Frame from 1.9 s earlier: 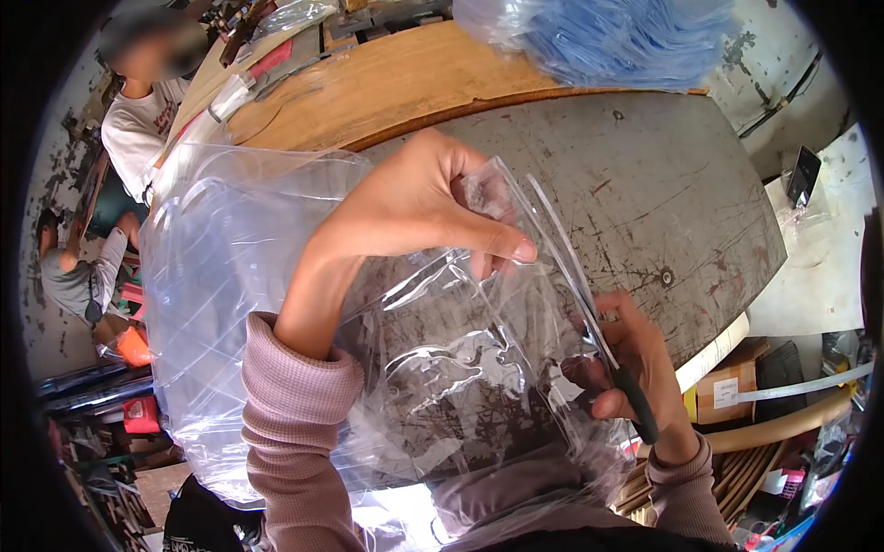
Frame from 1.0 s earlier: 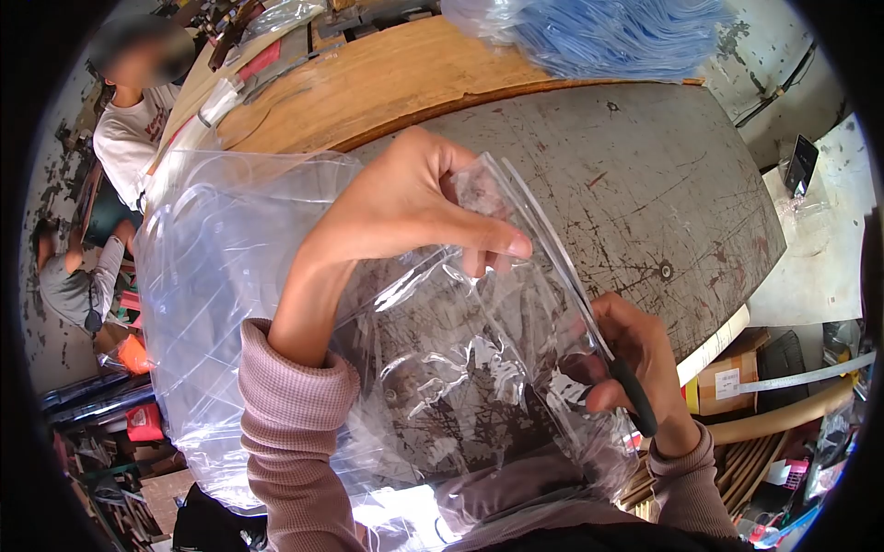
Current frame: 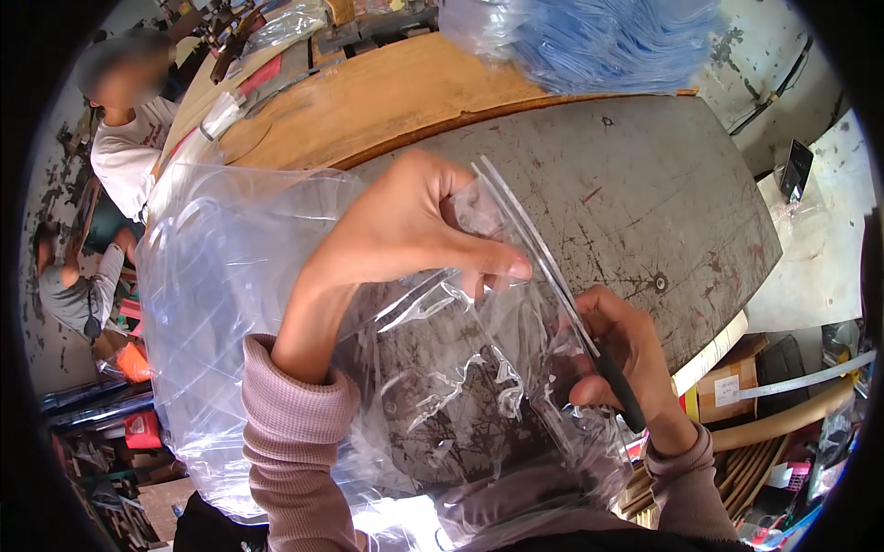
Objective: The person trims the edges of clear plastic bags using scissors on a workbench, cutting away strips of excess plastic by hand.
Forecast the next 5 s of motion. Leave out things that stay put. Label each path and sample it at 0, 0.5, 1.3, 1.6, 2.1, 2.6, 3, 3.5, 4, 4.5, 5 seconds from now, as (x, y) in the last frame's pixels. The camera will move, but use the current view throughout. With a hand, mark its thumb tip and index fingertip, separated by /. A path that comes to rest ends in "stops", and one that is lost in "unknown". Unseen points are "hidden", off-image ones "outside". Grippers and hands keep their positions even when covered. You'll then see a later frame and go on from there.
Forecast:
black-handled scissors: (577, 323) (574, 317) (571, 311) (570, 306) (571, 300) (573, 300) (576, 285) (647, 233) stops
left hand: (514, 271)/(498, 252) (530, 267)/(487, 265) (522, 282)/(508, 271) (525, 282)/(505, 273) (533, 288)/(513, 276) (533, 294)/(517, 280) (532, 303)/(516, 289) (541, 261)/(540, 270) (461, 338)/(457, 339) (454, 340)/(451, 341) (458, 335)/(451, 334)
right hand: (557, 400)/(569, 317) (547, 392)/(566, 317) (549, 384)/(557, 313) (547, 375)/(557, 306) (547, 368)/(562, 304) (542, 367)/(558, 303) (547, 350)/(563, 303) (643, 287)/(674, 244) (659, 290)/(683, 250) (659, 288)/(675, 251) (559, 381)/(557, 341)

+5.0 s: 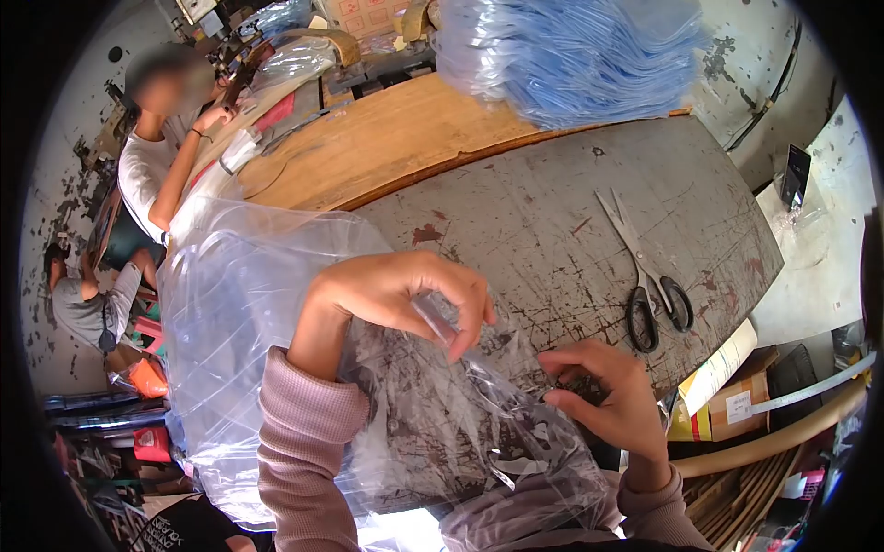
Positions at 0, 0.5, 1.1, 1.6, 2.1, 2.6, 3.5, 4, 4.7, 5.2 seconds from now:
clear plastic bag with handles: (449, 417) (458, 410) (461, 416) (471, 416) (471, 421) (509, 386) (606, 453) (468, 376) (441, 356) (439, 346)
left hand: (449, 357)/(442, 356) (491, 301)/(490, 294) (485, 307)/(485, 298) (459, 340)/(462, 323) (420, 372)/(430, 344) (486, 288)/(494, 228) (470, 510)/(497, 444) (389, 519)/(329, 478) (599, 455)/(552, 389) (586, 444)/(554, 382)
right hand: (547, 400)/(544, 363) (561, 403)/(554, 389) (609, 486)/(603, 475) (615, 495)/(613, 493) (600, 459)/(592, 450) (648, 396)/(638, 403) (602, 539)/(591, 502) (637, 404)/(657, 375) (599, 396)/(596, 354) (598, 393)/(598, 356)

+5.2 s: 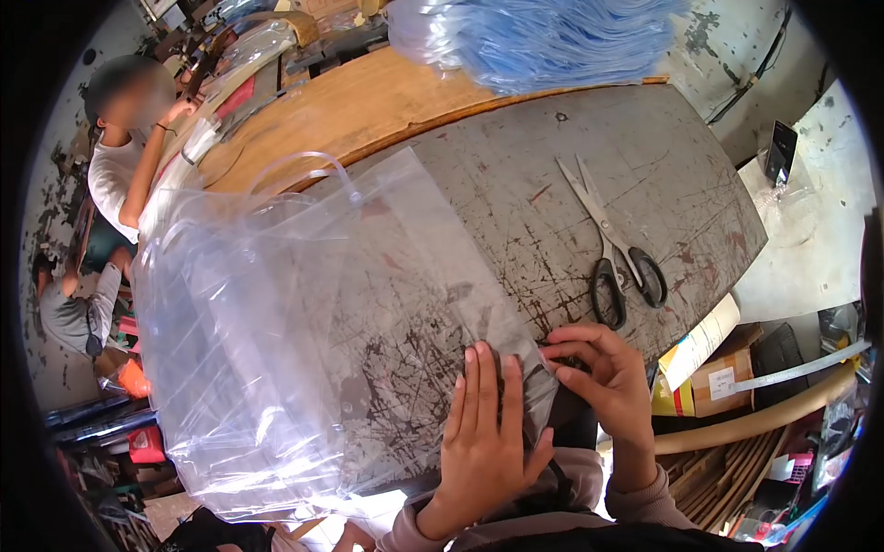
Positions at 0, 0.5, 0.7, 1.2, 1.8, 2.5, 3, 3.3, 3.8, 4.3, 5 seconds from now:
black-handled scissors: (606, 230) (606, 230) (606, 230) (606, 230) (606, 230) (606, 230) (626, 286) (631, 418) (579, 422) (582, 418) (583, 411)
left hand: (548, 428)/(508, 361) (546, 434)/(514, 361) (535, 436)/(508, 363) (531, 439)/(511, 369) (544, 432)/(523, 371) (546, 433)/(519, 373) (536, 436)/(535, 401) (537, 434)/(535, 397) (546, 437)/(548, 407) (546, 438)/(550, 410) (549, 434)/(555, 404)
right hand: (559, 373)/(558, 332) (561, 379)/(558, 339) (561, 381)/(557, 339) (564, 393)/(564, 368) (551, 377)/(551, 348) (630, 296)/(646, 264) (649, 339)/(667, 280) (603, 485)/(610, 423) (556, 476)/(586, 432) (574, 482)/(581, 445) (573, 480)/(586, 431)

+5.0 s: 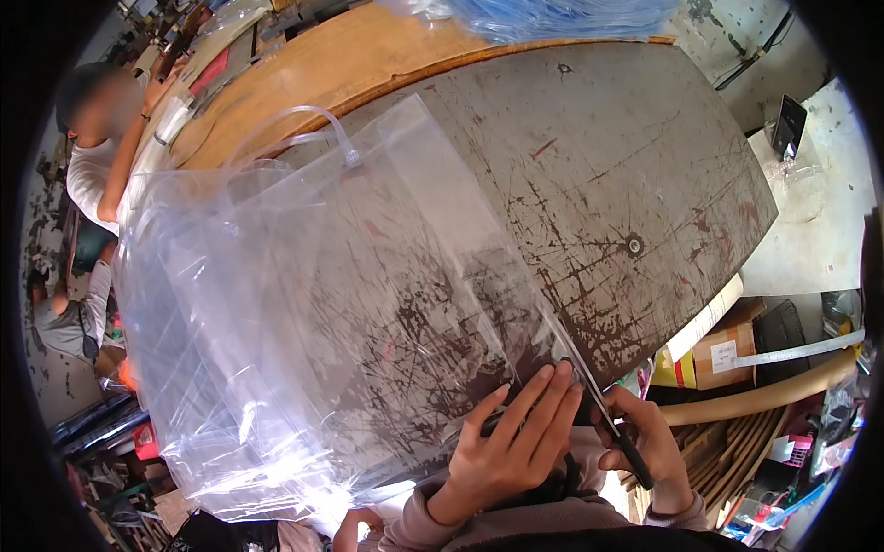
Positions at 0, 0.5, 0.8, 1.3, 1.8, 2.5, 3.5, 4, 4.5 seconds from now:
black-handled scissors: (595, 395) (596, 395) (596, 394) (597, 394) (595, 396) (602, 394) (673, 369) (600, 417) (598, 415)
left hand: (559, 421)/(566, 388) (561, 421)/(566, 387) (564, 419)/(568, 386) (561, 422)/(568, 390) (561, 422)/(568, 390) (560, 424)/(570, 395) (547, 438)/(560, 426) (551, 450)/(573, 412) (551, 447)/(576, 406)
right hand: (585, 472)/(597, 415) (591, 473)/(599, 417) (588, 471)/(598, 417) (587, 468)/(596, 413) (587, 471)/(591, 418) (594, 460)/(584, 414) (633, 430)/(651, 372) (585, 490)/(593, 425) (583, 488)/(587, 425)

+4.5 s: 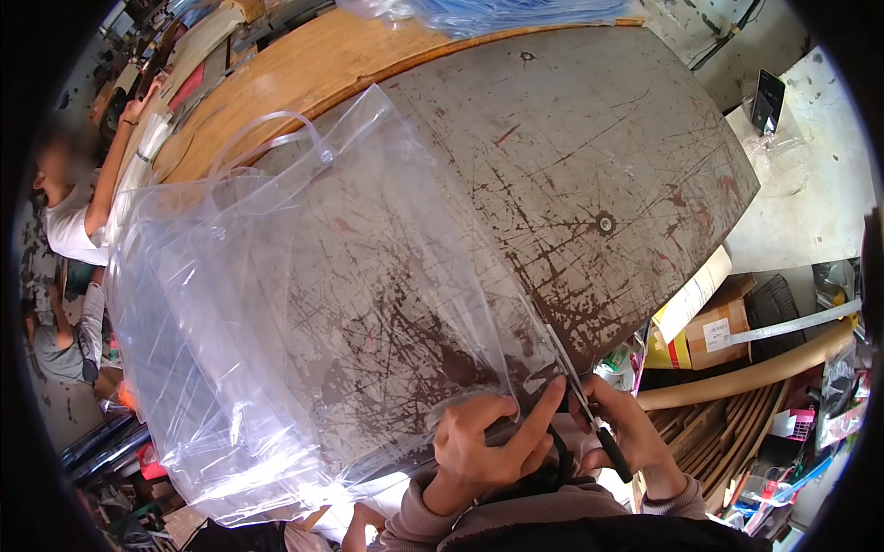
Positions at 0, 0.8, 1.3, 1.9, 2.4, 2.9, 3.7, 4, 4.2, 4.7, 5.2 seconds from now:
black-handled scissors: (580, 396) (581, 391) (581, 388) (578, 385) (580, 385) (580, 384) (614, 254) stops
clear plastic bag with handles: (352, 287) (351, 291) (352, 291) (349, 291) (349, 291) (348, 293) (334, 305) (333, 303) (333, 303) (331, 305) (321, 311)
left hand: (535, 431)/(555, 388) (543, 422)/(554, 379) (539, 426)/(554, 381) (537, 427)/(552, 380) (530, 431)/(554, 384) (529, 432)/(557, 384) (510, 427)/(514, 393) stops
right hand: (571, 472)/(572, 408) (584, 465)/(576, 408) (576, 465)/(577, 393) (581, 463)/(570, 399) (575, 465)/(574, 397) (570, 459)/(575, 395) (628, 318)/(654, 267) (630, 319)/(643, 281) (593, 366)/(588, 340) (559, 396)/(543, 385) (527, 371)/(535, 362)

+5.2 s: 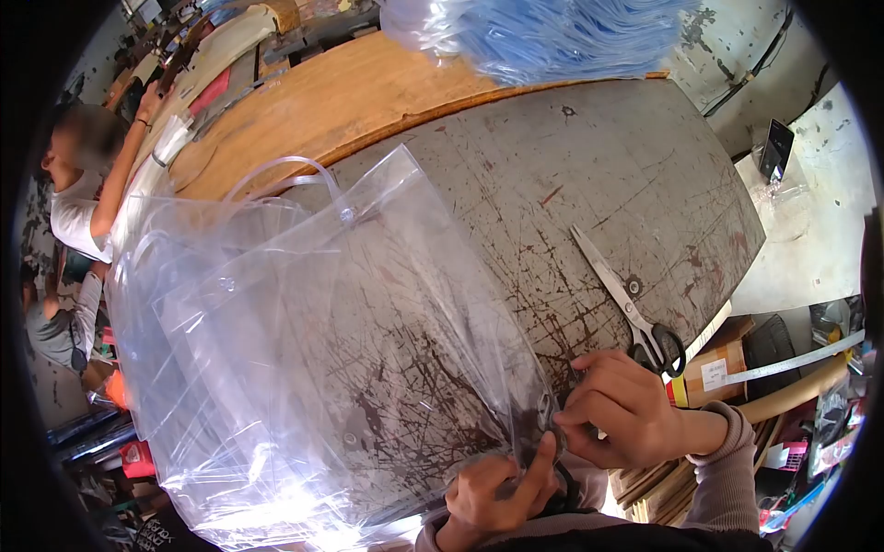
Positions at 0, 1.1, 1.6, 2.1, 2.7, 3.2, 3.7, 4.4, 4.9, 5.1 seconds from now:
black-handled scissors: (637, 320) (636, 320) (638, 321) (610, 440) (613, 422) (588, 416) (621, 386) (632, 394) (637, 391) (650, 385)
clear plastic bag with handles: (359, 359) (348, 367) (350, 371) (357, 388) (395, 418) (390, 430) (391, 387) (391, 369) (395, 390) (396, 401)
left hand: (539, 469)/(550, 441) (542, 472)/(545, 450) (542, 471)/(541, 448) (546, 483)/(545, 458) (515, 516)/(522, 498) (492, 543)/(519, 522) (454, 340)/(443, 307) (379, 188)/(386, 167) (398, 204)/(399, 186) (277, 145)/(270, 132)
right hand: (563, 424)/(573, 417) (666, 354)/(680, 336) (653, 384)/(674, 349) (611, 512)/(588, 453) (562, 476)/(579, 437) (543, 488)/(582, 426) (566, 456)/(600, 406) (573, 452)/(608, 406) (575, 452)/(613, 404) (600, 442)/(622, 398)

